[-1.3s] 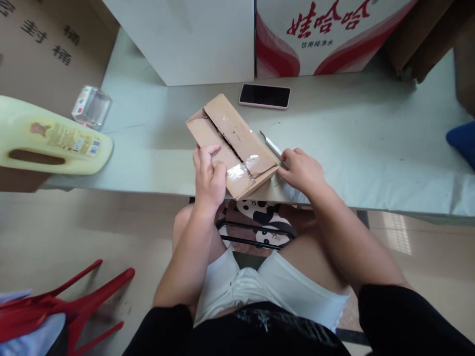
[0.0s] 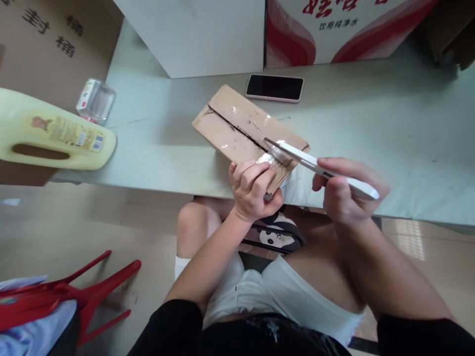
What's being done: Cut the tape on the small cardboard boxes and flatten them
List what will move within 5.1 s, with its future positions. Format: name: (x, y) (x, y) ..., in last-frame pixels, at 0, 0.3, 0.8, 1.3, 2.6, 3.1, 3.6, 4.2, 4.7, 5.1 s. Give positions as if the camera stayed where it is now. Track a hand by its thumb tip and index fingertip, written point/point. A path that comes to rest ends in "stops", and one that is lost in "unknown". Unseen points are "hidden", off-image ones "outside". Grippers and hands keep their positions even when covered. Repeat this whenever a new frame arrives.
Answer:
small brown cardboard box with torn flaps: (250, 137) (249, 137) (250, 137) (246, 140) (212, 133) (247, 139) (244, 137) (247, 146) (237, 177) (236, 184)
white utility knife: (344, 179) (326, 193) (324, 180) (368, 188) (283, 155) hidden hidden hidden (279, 167) (279, 167)
left hand: (275, 189)/(274, 171) (276, 188)/(278, 170) (276, 188)/(277, 170) (267, 193)/(269, 179) (173, 162)/(179, 157) (200, 169)/(201, 169) (193, 166)/(201, 163) (211, 183)/(201, 173) unknown

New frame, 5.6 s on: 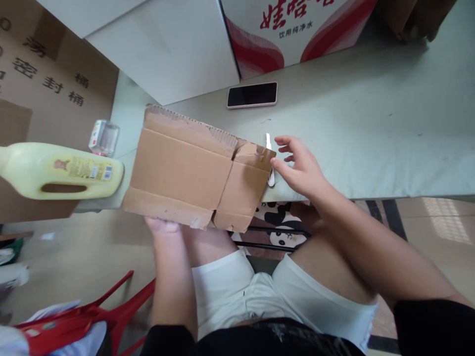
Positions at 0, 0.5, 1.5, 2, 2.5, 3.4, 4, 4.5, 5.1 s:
small brown cardboard box with torn flaps: (197, 170) (218, 179) (253, 88) (241, 131) outside outside outside outside outside
left hand: (149, 196)/(160, 187) (146, 194)/(168, 181) (195, 116)/(204, 107) (195, 119)/(202, 122) (170, 112)/(195, 124) (171, 114)/(194, 125) (169, 118)/(190, 126) (165, 119)/(186, 126) (143, 138)/(156, 138)
right hand: (271, 161)/(270, 144) (270, 151)/(269, 154) (306, 125)/(295, 130) unknown

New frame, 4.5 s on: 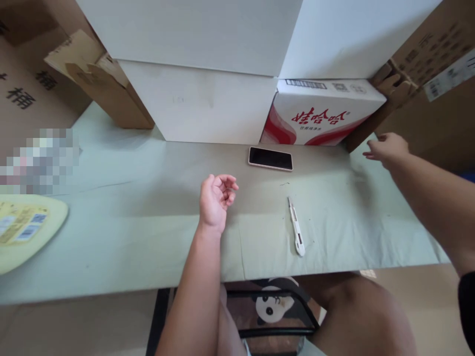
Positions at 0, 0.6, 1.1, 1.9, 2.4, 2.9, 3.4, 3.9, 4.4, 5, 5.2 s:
small brown cardboard box with shiny tape and ragged seam: (108, 91) (108, 91) (110, 88) (139, 178) (231, 213) (259, 208) (256, 213) (260, 211) (264, 213) (277, 210) (275, 210)
left hand: (213, 172)/(233, 181) (165, 185)/(186, 188) (157, 187)/(170, 189) (72, 229)/(80, 222) unknown
right hand: (365, 146)/(368, 137) (222, 163)/(215, 156) (107, 104)/(98, 93) (204, 192)/(199, 193) (299, 223)/(303, 213) (312, 229)/(326, 201) (304, 231)/(316, 204) (306, 231)/(290, 216) (310, 236)/(305, 221) (316, 242)/(327, 206) (318, 242)/(311, 215)

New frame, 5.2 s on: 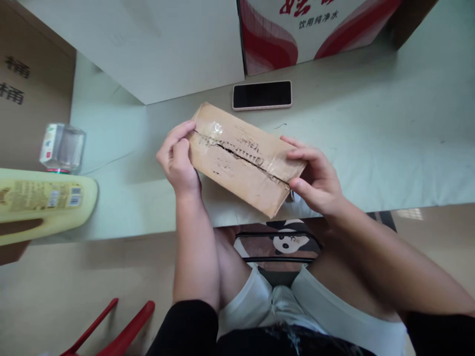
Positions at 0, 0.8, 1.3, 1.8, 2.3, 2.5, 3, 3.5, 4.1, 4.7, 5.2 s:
small brown cardboard box with shiny tape and ragged seam: (246, 159) (248, 160) (247, 160) (249, 160) (249, 159) (248, 159) (248, 159) (247, 159) (250, 159) (249, 159) (235, 157)
left hand: (183, 139)/(192, 127) (187, 140)/(196, 124) (177, 138)/(195, 122) (190, 134)/(200, 126) (190, 136)/(200, 126) (189, 137)/(199, 126) (189, 139)/(199, 125) (189, 138)/(198, 125) (189, 139)/(197, 124) (189, 138)/(199, 126) (170, 141)/(176, 126)
right hand: (287, 187)/(283, 158) (288, 185)/(288, 163) (287, 186)/(289, 164) (289, 185)/(290, 163) (288, 186)/(289, 164) (294, 185)/(289, 164) (296, 176)/(288, 165) (292, 178)/(287, 166) (294, 186)/(289, 145) (297, 183)/(285, 150) (302, 157)/(286, 149)

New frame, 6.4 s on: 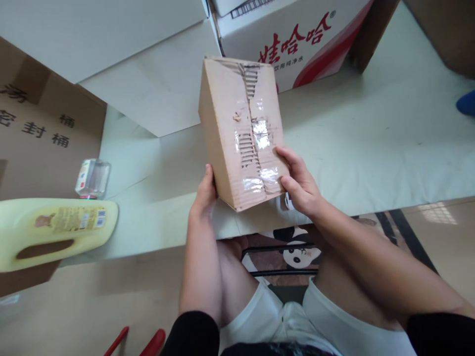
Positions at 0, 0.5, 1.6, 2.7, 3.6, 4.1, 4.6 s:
white utility knife: (287, 200) (287, 200) hidden hidden (288, 186) (309, 181) hidden
small brown cardboard box with shiny tape and ragged seam: (243, 133) (228, 169) (222, 170) (222, 168) (225, 167) (234, 161) (239, 156)
right hand: (280, 179)/(273, 151) (262, 190)/(254, 176) unknown

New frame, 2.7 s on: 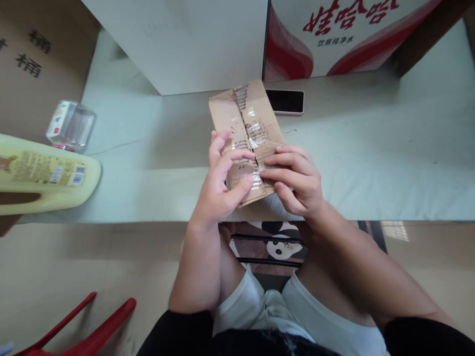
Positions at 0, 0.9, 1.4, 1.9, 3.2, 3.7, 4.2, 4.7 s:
white utility knife: hidden (303, 178) (354, 172) hidden (346, 194) (364, 196) (362, 193) (359, 194)
small brown cardboard box with shiny tape and ragged seam: (247, 140) (254, 138) (263, 135) (270, 131) (272, 131) stops
left hand: (252, 179)/(250, 161) (259, 189)/(252, 154) (278, 200)/(267, 162) (286, 196)/(274, 157) stops
right hand: (275, 185)/(256, 177) (296, 179)/(297, 174) (335, 169)/(332, 151) unknown

